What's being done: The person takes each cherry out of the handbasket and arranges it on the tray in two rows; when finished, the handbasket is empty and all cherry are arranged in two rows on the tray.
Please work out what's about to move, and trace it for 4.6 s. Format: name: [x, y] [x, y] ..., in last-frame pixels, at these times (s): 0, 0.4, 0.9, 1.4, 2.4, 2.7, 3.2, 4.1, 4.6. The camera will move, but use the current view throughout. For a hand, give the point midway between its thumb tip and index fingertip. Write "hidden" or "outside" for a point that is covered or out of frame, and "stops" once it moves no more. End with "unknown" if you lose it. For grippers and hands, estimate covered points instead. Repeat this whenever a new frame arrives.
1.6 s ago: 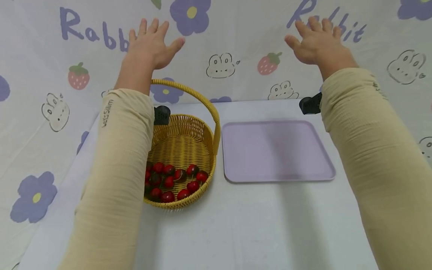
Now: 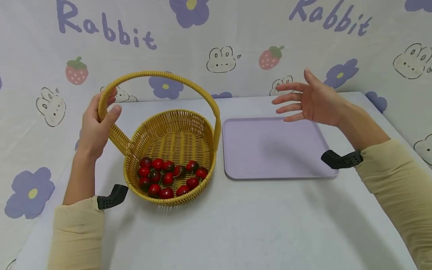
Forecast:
red cherry with stem: [192, 167] [192, 167] [192, 167] [192, 167] [192, 167] [192, 159] [193, 160] [188, 151] [186, 154]
left hand: [132, 101] [145, 130] [149, 135] [150, 132] [152, 133] stops
right hand: [286, 85] [261, 109] [221, 136] [191, 133] [186, 147] [191, 154] [192, 154] [187, 150] [185, 152]

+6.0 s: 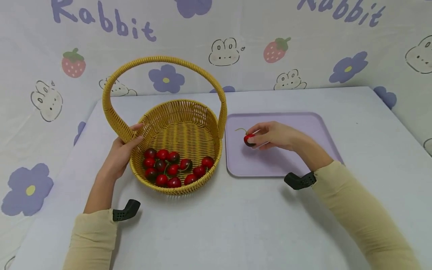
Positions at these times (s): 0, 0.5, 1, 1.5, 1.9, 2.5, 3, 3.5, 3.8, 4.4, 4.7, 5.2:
red cherry with stem: [250, 140] [244, 131] stops
right hand: [249, 139] [243, 131] [242, 129] [241, 128] [243, 126] [248, 121] [246, 130] [212, 145] [192, 147] [188, 151] [191, 157] [201, 163]

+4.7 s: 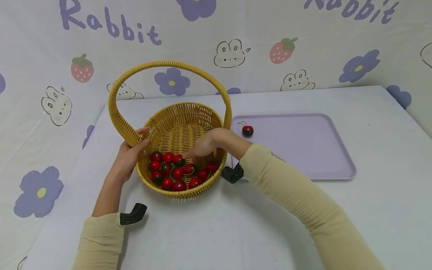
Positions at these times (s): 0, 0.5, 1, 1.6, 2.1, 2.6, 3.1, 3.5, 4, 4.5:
red cherry with stem: [212, 167] [213, 168] [212, 164] [206, 159] [212, 157] [238, 158] [259, 139] [263, 130] [260, 130] [259, 131]
right hand: [196, 160] [207, 166] [207, 162] [205, 160] [214, 156] [239, 157] [257, 138] [260, 129] stops

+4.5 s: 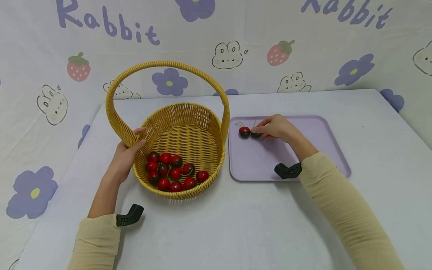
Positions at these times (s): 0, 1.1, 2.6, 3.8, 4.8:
red cherry with stem: [202, 177] [202, 177] [202, 177] [202, 175] [200, 156]
right hand: [255, 131] [260, 126] [209, 154] [204, 176] [204, 156]

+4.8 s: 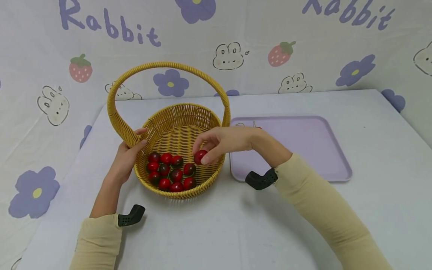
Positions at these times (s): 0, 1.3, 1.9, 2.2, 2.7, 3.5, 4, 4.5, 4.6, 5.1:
red cherry with stem: [201, 157] [253, 122] [265, 119] [266, 122] [269, 126] [269, 132] stops
right hand: [205, 158] [251, 118] [262, 117] [264, 121] [267, 123] [267, 129] [268, 128] [269, 128] [270, 127] [273, 118]

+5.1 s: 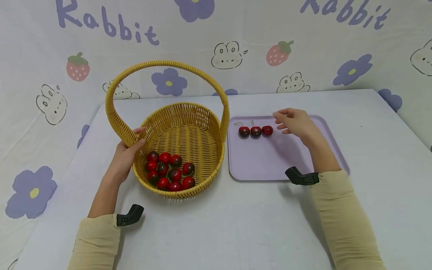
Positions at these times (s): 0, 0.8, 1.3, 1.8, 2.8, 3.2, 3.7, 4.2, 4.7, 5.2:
red cherry with stem: [188, 182] [188, 182] [188, 182] [188, 182] [188, 182] [186, 182] [185, 172] [199, 157] [224, 150] [258, 137]
right hand: [272, 117] [251, 131] [223, 144] [199, 155] [189, 179] [190, 180] [190, 169] [202, 155] [227, 149] [257, 137]

